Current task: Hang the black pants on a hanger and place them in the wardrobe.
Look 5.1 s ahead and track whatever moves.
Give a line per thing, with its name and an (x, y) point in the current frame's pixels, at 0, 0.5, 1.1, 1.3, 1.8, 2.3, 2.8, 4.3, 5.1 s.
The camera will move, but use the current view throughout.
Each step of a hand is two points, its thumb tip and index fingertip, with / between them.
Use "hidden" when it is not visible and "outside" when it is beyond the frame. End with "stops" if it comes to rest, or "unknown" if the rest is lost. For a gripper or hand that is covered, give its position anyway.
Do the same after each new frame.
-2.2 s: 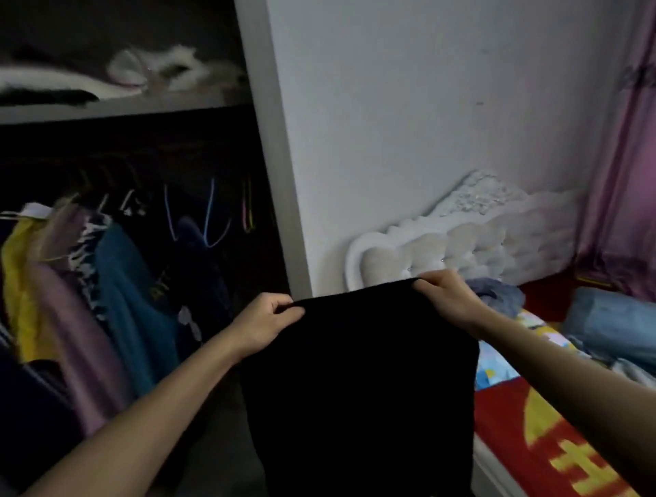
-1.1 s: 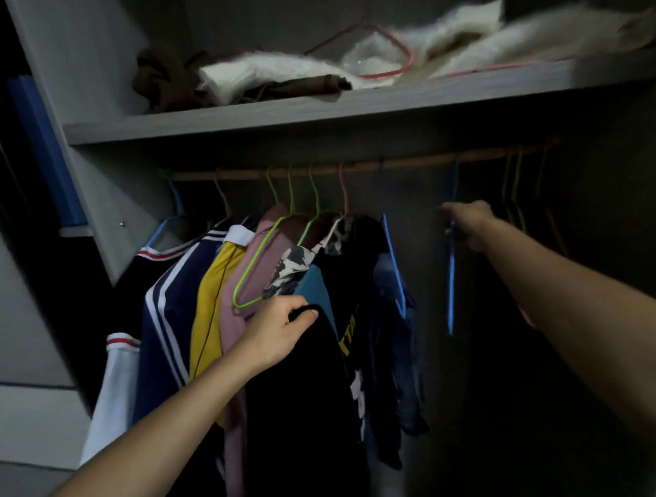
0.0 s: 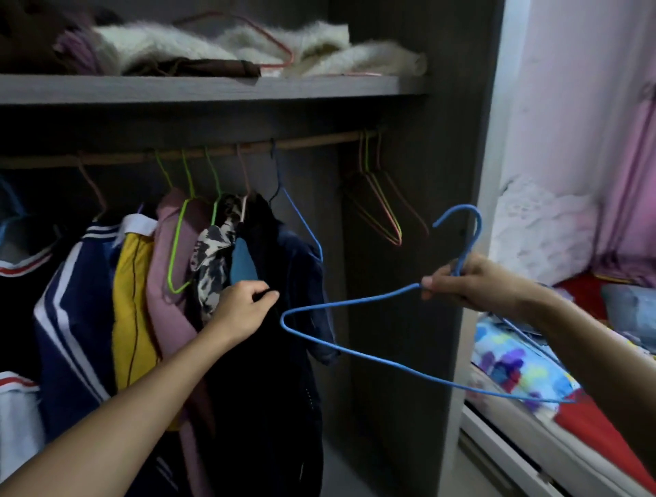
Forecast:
black pants: (261, 400) (325, 420) (375, 426) (379, 417) (328, 441) (307, 421) (311, 413) (299, 428) (270, 447)
blue hanger: (436, 323) (468, 328) (493, 342) (491, 343) (426, 375) (419, 356) (405, 356) (325, 322) (329, 330)
left hand: (275, 291)/(269, 304) (334, 296)/(319, 310) (372, 299)/(336, 318) (368, 317)/(333, 327) (364, 296)/(335, 296) (264, 307)/(252, 308) (246, 283)/(237, 281) (306, 288)/(300, 303) (277, 296)/(282, 316)
right hand: (423, 282)/(426, 298) (450, 280)/(453, 299) (501, 294)/(473, 309) (500, 295)/(469, 310) (405, 328)/(400, 346) (402, 304)/(395, 328) (389, 304)/(381, 327) (398, 314)/(396, 304) (312, 414)/(328, 404)

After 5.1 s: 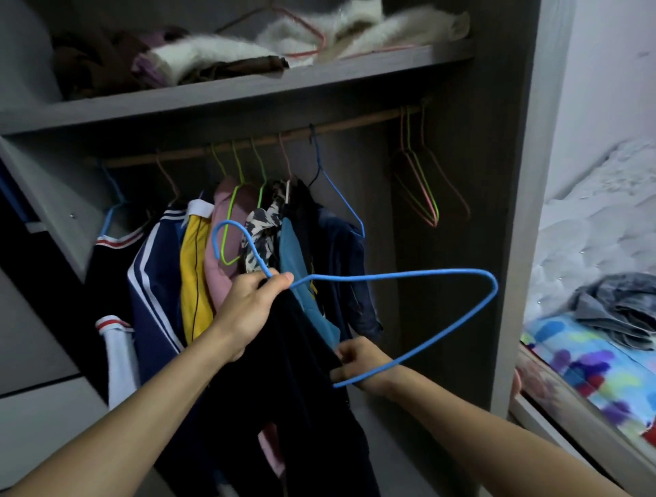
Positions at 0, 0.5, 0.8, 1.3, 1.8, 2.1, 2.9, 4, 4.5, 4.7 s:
black pants: (282, 395) (319, 397) (331, 403) (332, 425) (307, 395) (316, 382) (351, 389) (426, 388) (452, 316) (413, 266)
blue hanger: (333, 302) (303, 319) (310, 326) (293, 331) (302, 300) (272, 295) (363, 280) (418, 274) (411, 204) (383, 153)
left hand: (289, 270)/(292, 287) (283, 312)/(262, 333) (290, 322)/(270, 339) (305, 351)/(275, 361) (308, 312)/(303, 312) (265, 300)/(267, 303) (255, 312)/(260, 309) (351, 288)/(354, 273) (321, 237)/(320, 228) (309, 208)/(307, 201)
right hand: (328, 377)/(342, 370) (424, 335)/(414, 317) (447, 327)/(429, 331) (430, 324)/(422, 334) (356, 335)/(345, 319) (396, 276)/(403, 281) (374, 287)/(382, 301) (444, 302)/(445, 313) (421, 224)/(420, 230) (390, 165)/(385, 172)

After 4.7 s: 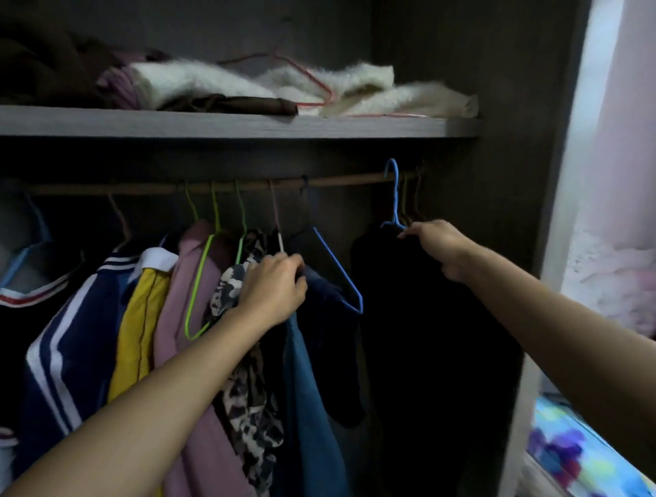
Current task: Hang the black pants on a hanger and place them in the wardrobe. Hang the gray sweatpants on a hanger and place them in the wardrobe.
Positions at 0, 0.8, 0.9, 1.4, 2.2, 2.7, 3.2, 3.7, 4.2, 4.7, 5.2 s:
black pants: (430, 359) (374, 315) (374, 315) (374, 315) (374, 315) hidden hidden hidden hidden hidden hidden
blue hanger: (395, 219) (338, 219) (338, 219) (338, 219) (338, 219) hidden hidden hidden hidden hidden hidden
pink hanger: (404, 205) (413, 245) (413, 252) (406, 238) (455, 312) outside hidden hidden hidden hidden hidden
left hand: (305, 274)/(301, 264) (311, 242)/(308, 234) (338, 240)/(333, 236) (344, 255)/(342, 253) (383, 287)/(386, 282) outside outside outside outside outside outside
right hand: (403, 234)/(395, 240) (384, 211)/(392, 211) (398, 228)/(406, 223) (426, 223)/(421, 226) (476, 277)/(493, 300) unknown

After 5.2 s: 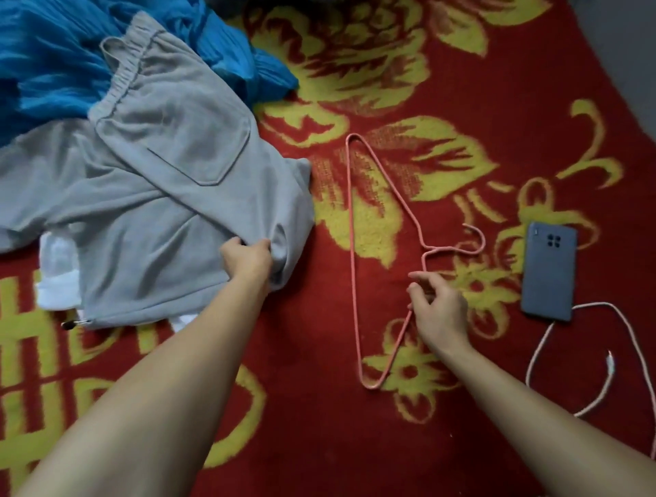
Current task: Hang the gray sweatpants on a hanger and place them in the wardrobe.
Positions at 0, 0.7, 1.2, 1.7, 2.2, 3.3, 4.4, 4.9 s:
gray sweatpants: (174, 200) (153, 293) (157, 310) (175, 309) outside hidden hidden outside
left hand: (270, 240)/(261, 243) outside (129, 378)/(78, 341) (155, 371)/(155, 346) outside unknown
right hand: (413, 283)/(407, 275) (209, 273)/(248, 225) (261, 372)/(270, 363) (317, 313)/(315, 303) (295, 408)/(260, 393) unknown

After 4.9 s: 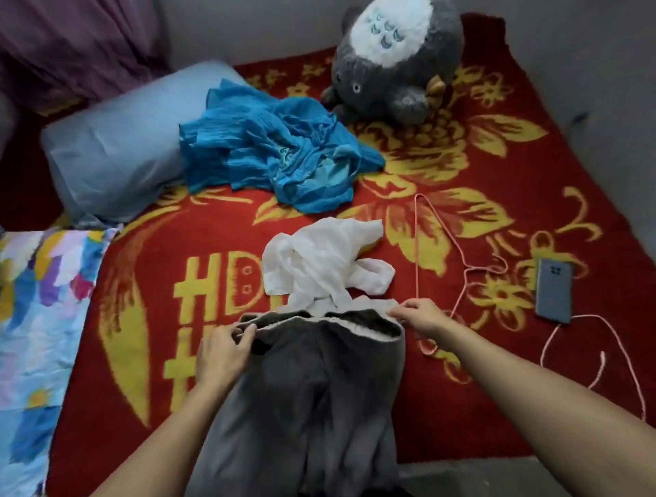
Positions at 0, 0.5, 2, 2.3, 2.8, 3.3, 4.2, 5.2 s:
pink hanger: (443, 268) (435, 259) (301, 292) (308, 314) (288, 304) (175, 312) hidden hidden
gray sweatpants: (308, 400) (315, 389) (302, 394) (305, 398) (295, 390) (267, 429) hidden hidden
left hand: (253, 325)/(251, 335) (261, 341)/(257, 323) (254, 307)/(248, 320) (257, 328)/(253, 337) (237, 324)/(227, 337) (47, 337)/(86, 319) unknown
right hand: (388, 316)/(395, 321) (452, 251)/(453, 265) (353, 347)/(363, 331) (416, 308)/(404, 303) (337, 291)/(342, 273) (220, 316)/(234, 332) unknown

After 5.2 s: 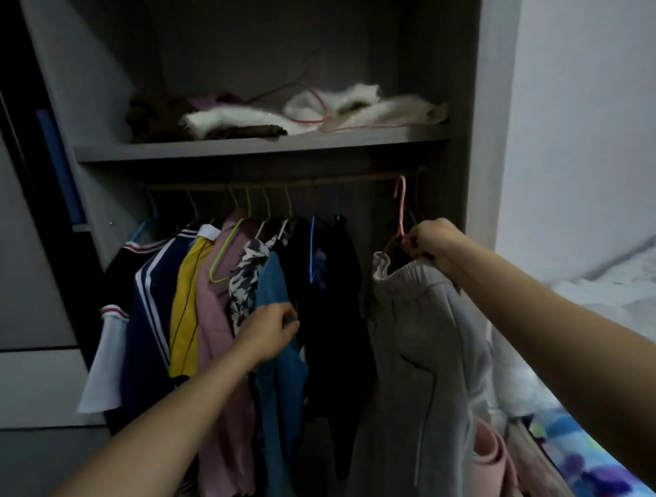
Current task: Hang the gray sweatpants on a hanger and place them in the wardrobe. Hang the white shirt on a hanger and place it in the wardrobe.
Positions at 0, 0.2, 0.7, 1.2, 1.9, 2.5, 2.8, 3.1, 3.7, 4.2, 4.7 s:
pink hanger: (400, 236) (368, 207) (344, 208) (303, 212) (311, 217) (311, 217) hidden hidden hidden hidden hidden
gray sweatpants: (425, 374) (385, 315) (372, 297) (337, 291) (335, 293) (335, 293) (335, 293) hidden hidden hidden hidden
green hanger: hidden (392, 210) (392, 210) (392, 210) (383, 213) (399, 296) (615, 462) hidden hidden hidden hidden
left hand: (297, 322)/(296, 321) (298, 273)/(297, 270) (287, 247)/(287, 243) (259, 219)/(262, 216) (340, 234)/(340, 233) (372, 261)/(376, 257) (488, 351)/(490, 347) outside outside outside unknown
right hand: (419, 239)/(407, 242) (375, 214)/(373, 210) (346, 219)/(346, 225) (317, 218)/(315, 226) (402, 211)/(407, 206) (456, 301)/(461, 301) outside unknown

